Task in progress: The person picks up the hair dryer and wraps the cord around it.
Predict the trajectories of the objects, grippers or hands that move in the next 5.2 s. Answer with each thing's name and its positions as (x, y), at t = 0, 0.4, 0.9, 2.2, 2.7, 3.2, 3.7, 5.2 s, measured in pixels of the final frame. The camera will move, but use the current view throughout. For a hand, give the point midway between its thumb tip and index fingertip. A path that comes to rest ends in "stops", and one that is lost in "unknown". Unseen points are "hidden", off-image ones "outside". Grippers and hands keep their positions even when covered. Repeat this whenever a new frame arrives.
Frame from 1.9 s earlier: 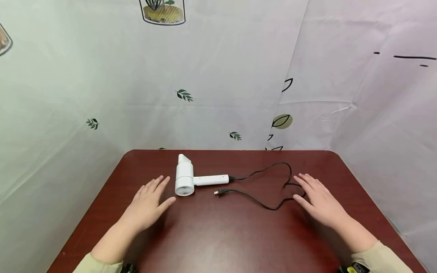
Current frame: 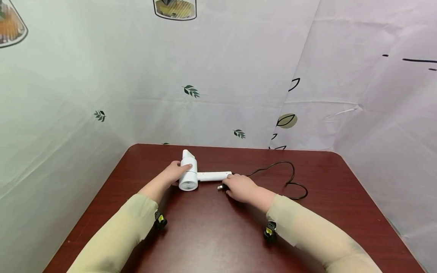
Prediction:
white hair dryer: (190, 173) (190, 172) (190, 173) (191, 171) (200, 175) (203, 179) (209, 183) (213, 190)
black power cord with plug: (224, 187) (223, 187) (222, 189) (208, 174) (203, 164) (200, 156) (203, 149) (227, 146)
left hand: (181, 166) (183, 166) (185, 169) (186, 164) (196, 166) (200, 170) (207, 175) (210, 184)
right hand: (223, 191) (222, 191) (222, 192) (204, 178) (198, 169) (195, 160) (197, 152) (219, 147)

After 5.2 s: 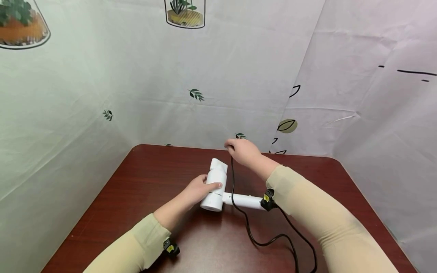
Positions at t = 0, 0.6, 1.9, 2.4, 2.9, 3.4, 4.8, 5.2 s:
white hair dryer: (216, 189) (215, 190) (214, 192) (215, 196) (214, 200) (215, 204) (207, 202) (202, 194)
black power cord with plug: (230, 147) (236, 147) (263, 147) (267, 143) (273, 138) (281, 137) (303, 146) (310, 153)
left hand: (213, 184) (213, 185) (210, 187) (212, 192) (213, 198) (214, 203) (202, 201) (197, 191)
right hand: (223, 148) (232, 149) (258, 153) (264, 148) (269, 143) (278, 142) (303, 149) (309, 156)

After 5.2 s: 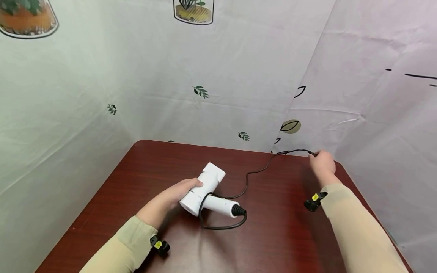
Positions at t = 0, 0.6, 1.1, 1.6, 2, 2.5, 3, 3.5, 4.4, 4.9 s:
white hair dryer: (204, 192) (197, 179) (193, 173) (189, 170) (189, 170) (191, 171) (192, 170) (195, 169) (203, 171) (206, 173)
black power cord with plug: (313, 154) (309, 159) (308, 168) (304, 173) (300, 179) (294, 186) (279, 195) (263, 202) (238, 195) (232, 183)
left hand: (200, 188) (192, 175) (187, 168) (183, 164) (182, 163) (184, 164) (185, 164) (186, 163) (195, 164) (199, 166)
right hand: (312, 157) (306, 162) (304, 171) (299, 177) (293, 179) (282, 193) (275, 200) (259, 207) (233, 202) (225, 190)

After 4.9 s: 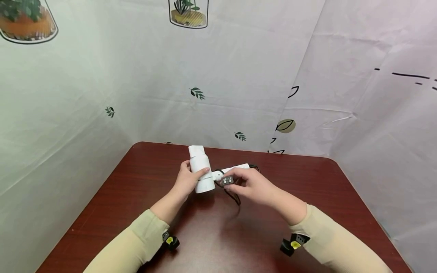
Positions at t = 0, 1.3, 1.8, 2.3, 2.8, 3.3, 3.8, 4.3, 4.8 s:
white hair dryer: (203, 172) (210, 182) (213, 188) (214, 192) (212, 193) (211, 192) (208, 188) (206, 185) (203, 182)
black power cord with plug: (227, 180) (244, 129) (256, 116) (263, 110) (274, 117) (284, 129) (286, 142) (287, 154) (297, 158)
left hand: (196, 166) (205, 174) (209, 182) (212, 187) (211, 188) (209, 187) (207, 185) (203, 180) (200, 177)
right hand: (221, 187) (235, 133) (248, 117) (255, 110) (268, 116) (278, 129) (282, 142) (284, 155) (292, 159)

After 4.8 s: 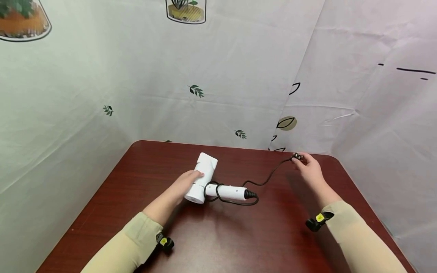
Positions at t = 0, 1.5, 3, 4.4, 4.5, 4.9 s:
white hair dryer: (203, 181) (193, 178) (185, 170) (182, 169) (183, 169) (187, 169)
black power cord with plug: (298, 156) (322, 167) (327, 169) (317, 177) (316, 177) (308, 169)
left hand: (200, 176) (189, 172) (178, 164) (172, 162) (173, 162) (177, 163)
right hand: (293, 157) (319, 168) (324, 170) (309, 185) (308, 185) (299, 177)

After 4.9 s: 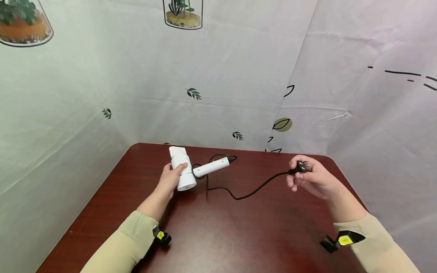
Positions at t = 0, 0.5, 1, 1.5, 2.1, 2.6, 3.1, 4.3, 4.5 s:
white hair dryer: (185, 170) (189, 172) (192, 175) (196, 181) (196, 185) stops
black power cord with plug: (301, 167) (287, 147) (284, 120) (287, 112) (282, 121) (281, 129) (283, 135) (292, 148) (292, 148)
left hand: (175, 164) (181, 165) (186, 168) (193, 174) (194, 179) stops
right hand: (293, 174) (280, 154) (277, 124) (282, 112) (280, 117) (276, 129) (279, 136) (294, 143) (291, 144)

